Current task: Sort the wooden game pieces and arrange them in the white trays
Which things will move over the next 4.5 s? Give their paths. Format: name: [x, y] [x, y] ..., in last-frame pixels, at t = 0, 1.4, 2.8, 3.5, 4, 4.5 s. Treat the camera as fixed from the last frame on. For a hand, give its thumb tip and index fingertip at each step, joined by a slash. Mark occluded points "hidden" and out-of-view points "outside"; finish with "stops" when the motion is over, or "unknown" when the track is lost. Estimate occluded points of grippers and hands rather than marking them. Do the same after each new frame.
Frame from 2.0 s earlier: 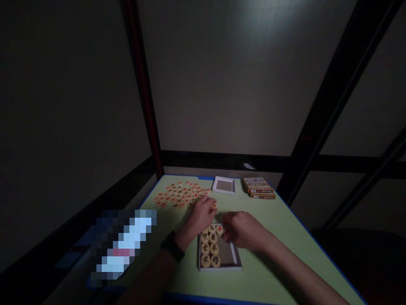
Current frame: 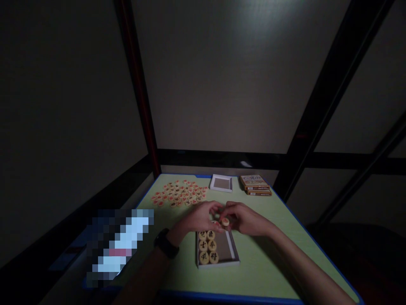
left hand: [223, 233]/[223, 213] [220, 239]/[221, 226] [217, 219]/[218, 221] [212, 211]/[215, 215] [214, 216]/[217, 218] unknown
right hand: [228, 227]/[220, 226] [229, 230]/[222, 222] [222, 210]/[225, 208] [193, 186]/[194, 184] [189, 183]/[188, 179] [187, 183]/[184, 179]

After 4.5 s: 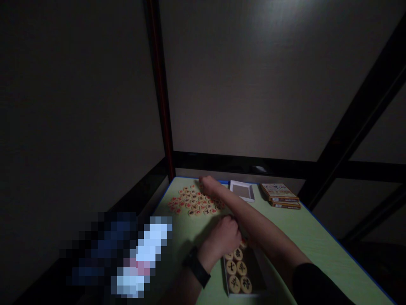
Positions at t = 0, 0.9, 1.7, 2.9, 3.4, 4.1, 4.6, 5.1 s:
round wooden piece with red character: hidden [242, 215] [245, 226] [251, 262] [246, 258] [245, 254] hidden hidden
round wooden piece with red character: hidden [252, 216] [249, 224] [252, 260] [248, 255] [245, 251] [245, 252] [248, 254]
right hand: [204, 189]/[200, 184] [254, 221]/[247, 212] [250, 229]/[246, 225] [263, 264]/[255, 269] [258, 261]/[248, 255] [254, 258]/[246, 252] [253, 260]/[248, 254] [251, 249]/[252, 250]

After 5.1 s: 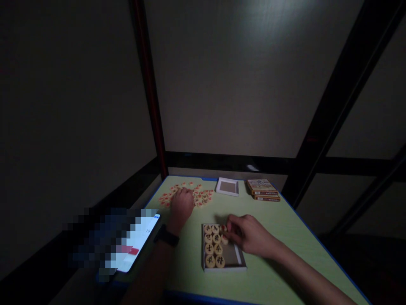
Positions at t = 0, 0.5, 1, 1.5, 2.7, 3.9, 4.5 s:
round wooden piece with red character: hidden hidden hidden hidden hidden [220, 199] [234, 203]
left hand: [190, 196]/[191, 196] [188, 197]/[190, 198] [194, 192]/[198, 191] [168, 198]/[172, 199] [175, 200]/[178, 201] [217, 200]/[221, 197] [225, 201]/[220, 194]
right hand: [228, 233]/[229, 234] [230, 216]/[231, 219] [232, 203]/[233, 212] [230, 204]/[231, 214] [229, 205]/[230, 216] [232, 205]/[226, 198] [234, 207]/[231, 199]

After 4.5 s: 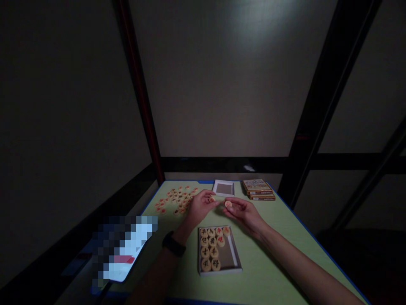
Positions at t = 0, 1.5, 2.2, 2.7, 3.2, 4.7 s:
round wooden piece with red character: [228, 204] [225, 212] [226, 214] [228, 233] hidden [228, 239]
round wooden piece with red character: [213, 199] [221, 211] [224, 216] [227, 236] hidden hidden
left hand: [220, 203]/[215, 197] [224, 209]/[225, 214] [224, 215]/[223, 209] [216, 196]/[216, 200] [218, 199]/[216, 200] [217, 206]/[216, 203]
right hand: [229, 208]/[226, 201] [224, 215]/[225, 212] [222, 220]/[221, 211] [229, 237]/[223, 236] [230, 240]/[222, 238] [226, 222]/[226, 220]

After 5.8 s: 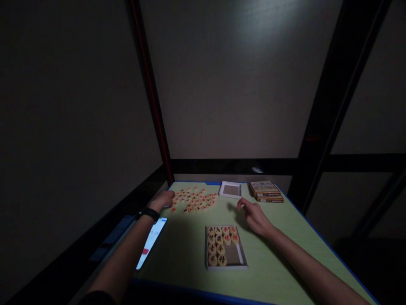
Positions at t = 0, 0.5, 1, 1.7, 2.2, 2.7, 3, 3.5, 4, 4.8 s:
round wooden piece with red character: hidden hidden hidden hidden hidden hidden hidden hidden [226, 208] [236, 207]
left hand: [168, 204]/[174, 200] [178, 194]/[180, 192] [176, 197]/[180, 194] [179, 195]/[183, 193] [191, 201]/[193, 203] [190, 203]/[193, 203] [188, 204]/[190, 206] [189, 208]/[193, 210] [223, 211]/[227, 207] [228, 211]/[225, 202]
right hand: [248, 217]/[238, 211] [246, 218]/[237, 213] [245, 220]/[235, 217] [245, 223]/[234, 220] [245, 222]/[234, 219] [245, 223]/[234, 220] [245, 222]/[233, 219] [245, 222]/[234, 220] [235, 210]/[231, 202] [232, 211]/[230, 204]

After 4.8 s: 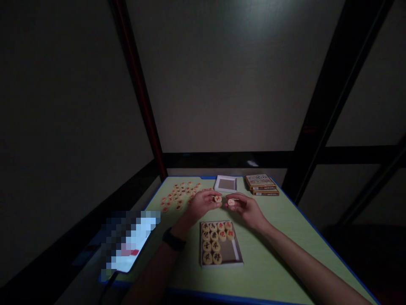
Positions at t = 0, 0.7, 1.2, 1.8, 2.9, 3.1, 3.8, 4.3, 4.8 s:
round wooden piece with red character: [232, 202] [230, 203] [228, 203] [228, 203] [227, 203] [224, 208] [224, 211] [225, 229] [226, 249]
round wooden piece with red character: [218, 199] [218, 202] [220, 203] [219, 203] [221, 205] [223, 210] [223, 213] [224, 232] [225, 252]
left hand: [223, 207]/[220, 197] [222, 208]/[219, 200] [222, 202]/[218, 202] [223, 207]/[220, 202] [222, 206]/[223, 203] [223, 209]/[222, 204] [222, 208]/[221, 203] [213, 192]/[215, 195] [215, 196]/[215, 197]
right hand: [227, 207]/[225, 199] [227, 204]/[225, 202] [229, 204]/[224, 202] [230, 205]/[224, 201] [229, 208]/[225, 203] [226, 212]/[221, 206] [225, 214]/[219, 208] [229, 254]/[223, 254] [236, 252]/[225, 244]

